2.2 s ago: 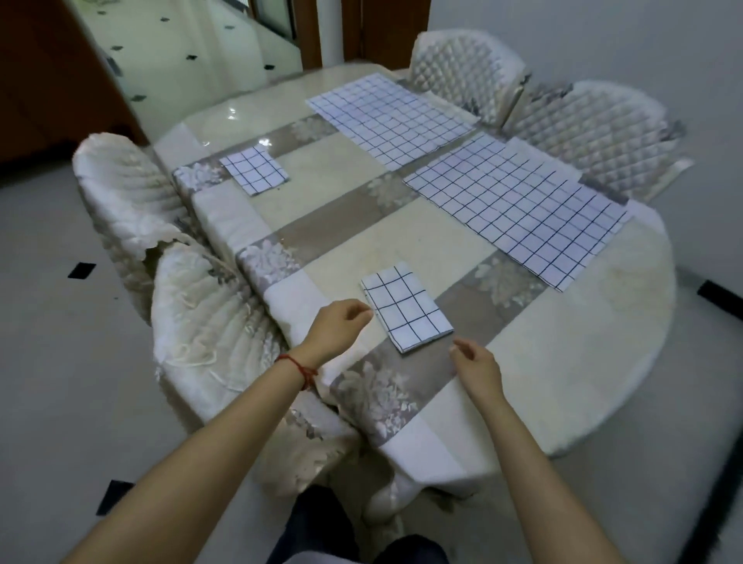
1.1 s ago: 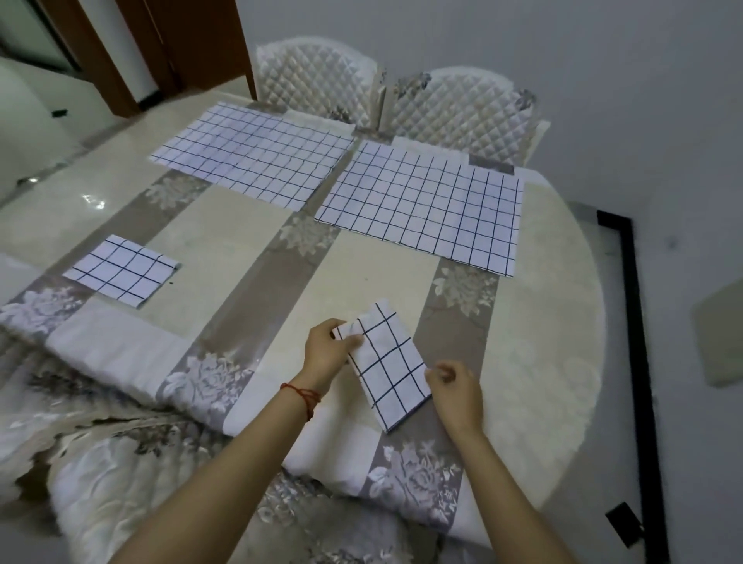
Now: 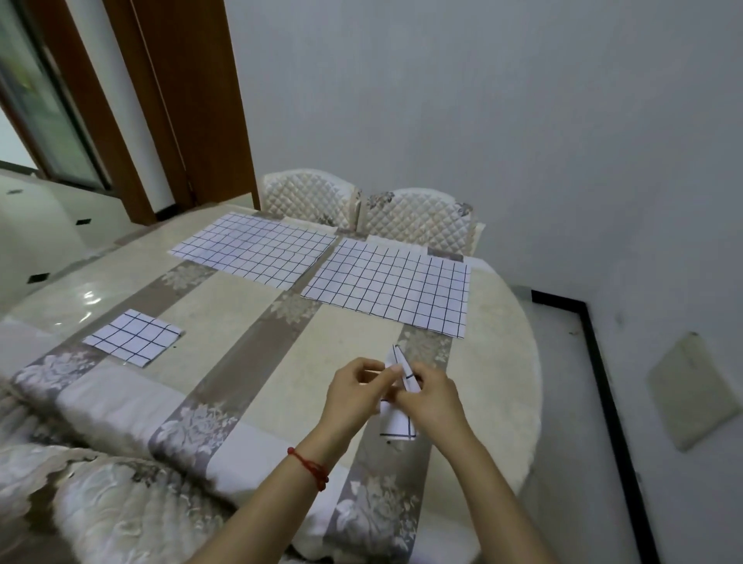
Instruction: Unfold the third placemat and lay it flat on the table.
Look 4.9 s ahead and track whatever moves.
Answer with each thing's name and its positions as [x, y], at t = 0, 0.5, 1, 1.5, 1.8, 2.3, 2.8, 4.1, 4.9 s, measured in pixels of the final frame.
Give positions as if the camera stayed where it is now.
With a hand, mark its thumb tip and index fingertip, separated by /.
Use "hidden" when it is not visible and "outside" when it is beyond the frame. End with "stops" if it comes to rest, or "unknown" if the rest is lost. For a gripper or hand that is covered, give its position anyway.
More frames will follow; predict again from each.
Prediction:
white grid-pattern placemat: [401, 398] [382, 394] [313, 360] [298, 352] [307, 374] [341, 340] [339, 366] [332, 366] [303, 347]
left hand: [397, 363]/[392, 369] [385, 338]/[386, 345] [323, 317]/[322, 319] [314, 323]/[317, 311] [352, 326]/[315, 333] [333, 265]/[331, 247] [369, 294]/[371, 314] [366, 274]/[372, 262] [306, 242]/[304, 249]
right hand: [386, 379]/[393, 379] [358, 373]/[367, 349] [319, 340]/[324, 354] [351, 320]/[360, 338] [340, 319]/[349, 329] [404, 318]/[403, 315] [355, 310]/[351, 309] [358, 283]/[364, 302] [396, 297]/[395, 311]

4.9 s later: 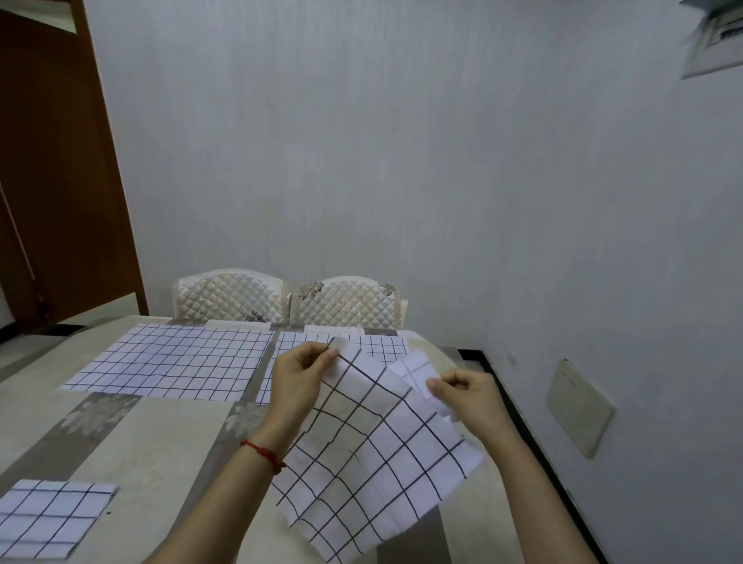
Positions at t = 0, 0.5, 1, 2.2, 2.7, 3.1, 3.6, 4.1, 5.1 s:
white grid-pattern placemat: [371, 448] [334, 427] [342, 424] [337, 524] [338, 520] [334, 518] [340, 513] stops
left hand: [335, 347]/[340, 355] [241, 348]/[243, 352] [236, 336]/[239, 346] [249, 432]/[248, 437] [244, 431]/[243, 441] [241, 430]/[242, 438] [302, 458]/[302, 451] [325, 475]/[315, 464] [330, 476]/[319, 451]
right hand: [426, 381]/[431, 393] [481, 381]/[468, 380] [474, 352]/[476, 359] [404, 428]/[411, 429] [355, 477]/[363, 469] [352, 473]/[361, 457] [349, 470]/[355, 457] [390, 477]/[405, 461] [367, 494]/[378, 482]

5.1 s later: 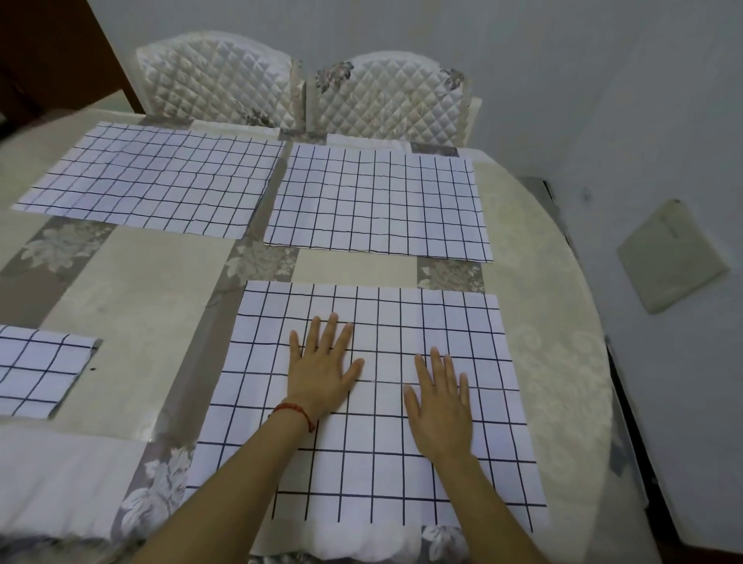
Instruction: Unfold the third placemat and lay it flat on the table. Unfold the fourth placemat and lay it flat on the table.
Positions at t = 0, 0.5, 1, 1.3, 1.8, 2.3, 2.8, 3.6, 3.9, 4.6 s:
white grid-pattern placemat: [39, 371] [39, 371] [39, 371] [39, 371] [39, 371] [39, 371] [40, 367] [54, 376] [21, 359] outside
left hand: [363, 358]/[348, 317] [362, 356]/[347, 314] [349, 347]/[335, 309] [350, 356]/[333, 328] [309, 390]/[289, 354] [268, 395]/[258, 357] [12, 380]/[9, 361] outside outside outside
right hand: [410, 378]/[423, 357] [409, 376]/[422, 352] [408, 376]/[421, 352] [406, 381]/[420, 348] [404, 383]/[420, 349] [397, 379]/[410, 347] [140, 379]/[158, 360] [56, 353]/[47, 356] [19, 370]/[4, 375] outside

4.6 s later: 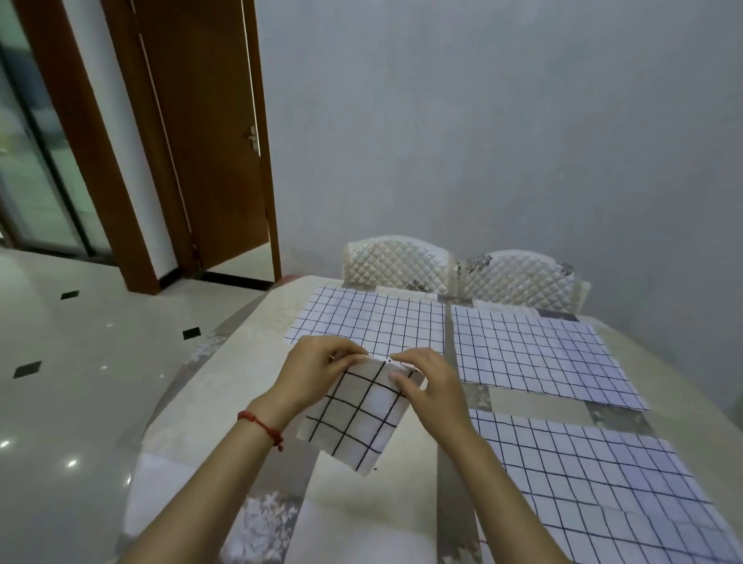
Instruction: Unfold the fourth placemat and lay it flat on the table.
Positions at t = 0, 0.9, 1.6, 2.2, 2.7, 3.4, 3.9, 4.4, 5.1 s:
white grid-pattern placemat: [360, 413] [379, 369] [451, 401] [409, 375] [417, 376] [452, 425] [437, 407] [450, 416] [439, 419]
left hand: [366, 355]/[367, 352] [368, 285]/[372, 287] [445, 361]/[437, 355] [385, 306]/[381, 321] [371, 310]/[369, 312] [427, 336]/[426, 334] [368, 323]/[385, 316] [455, 328]/[454, 328] [431, 320]/[436, 322]
right hand: [389, 371]/[388, 360] [445, 358]/[453, 367] [432, 340]/[441, 355] [482, 344]/[485, 359] [466, 328]/[496, 341] [443, 344]/[470, 352] [480, 316]/[480, 327] [456, 318]/[459, 326] [458, 325]/[460, 333]

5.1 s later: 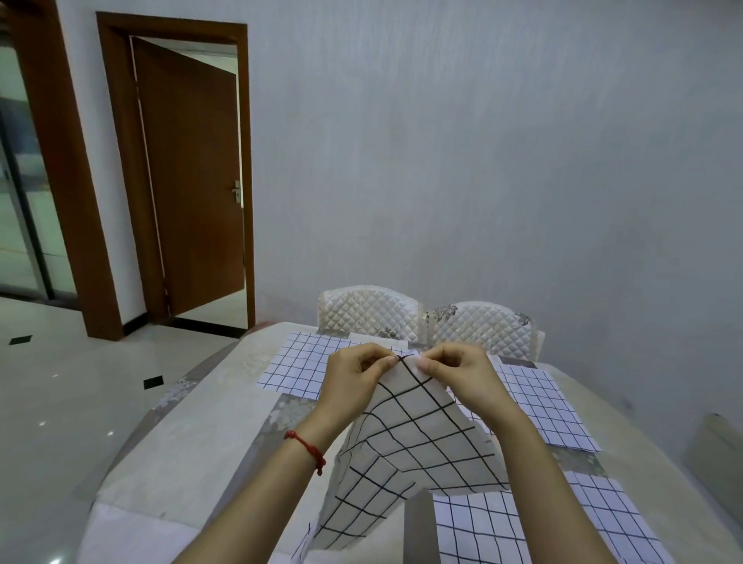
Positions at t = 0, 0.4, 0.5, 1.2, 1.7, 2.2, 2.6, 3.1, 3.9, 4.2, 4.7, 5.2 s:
white grid-pattern placemat: [401, 448] [396, 453] [397, 455] [339, 412] [317, 434] [315, 441] [303, 445] [314, 488] [306, 491] [306, 497] stops
left hand: [393, 355]/[397, 358] [395, 358]/[402, 363] [395, 358]/[402, 361] [288, 317]/[294, 317] [241, 321]/[242, 319] [213, 338]/[213, 338] [232, 360]/[232, 366] [249, 407]/[250, 412] [242, 407]/[242, 411] [274, 414]/[273, 408] [311, 454]/[305, 443] [310, 453]/[304, 444]
right hand: [414, 359]/[416, 365] [406, 358]/[402, 360] [405, 357]/[404, 363] [466, 366]/[456, 362] [463, 408]/[456, 398] [463, 370]/[462, 379] [419, 389]/[418, 400] [417, 432]/[421, 444] [408, 437]/[411, 449] [369, 418]/[377, 425] [349, 450]/[367, 439] [328, 481]/[344, 468]

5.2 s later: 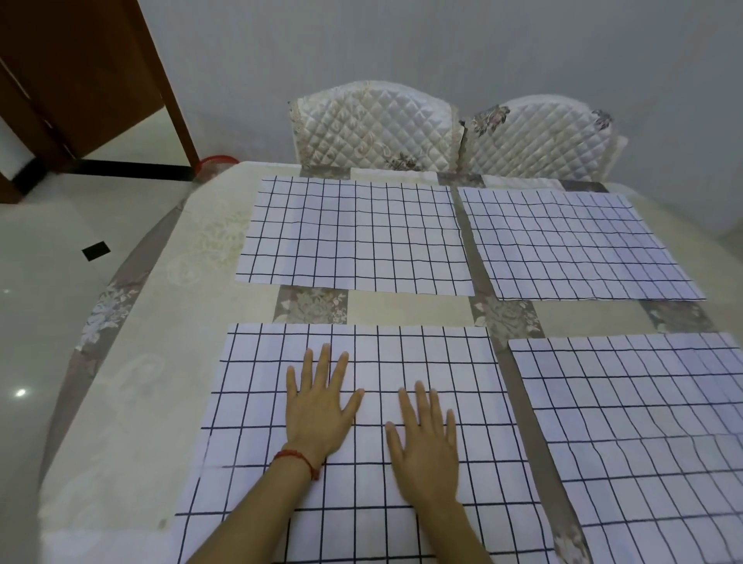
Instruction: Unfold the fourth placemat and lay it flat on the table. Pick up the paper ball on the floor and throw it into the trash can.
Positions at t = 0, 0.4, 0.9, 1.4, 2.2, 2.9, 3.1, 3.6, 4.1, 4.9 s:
left hand: [357, 381]/[338, 359] [316, 381]/[283, 352] [307, 482]/[286, 435] [334, 407]/[313, 377] outside unknown
right hand: [395, 418]/[407, 388] [429, 423]/[442, 393] [428, 426]/[442, 394] [428, 427]/[442, 394] outside/[450, 563] outside outside outside outside outside

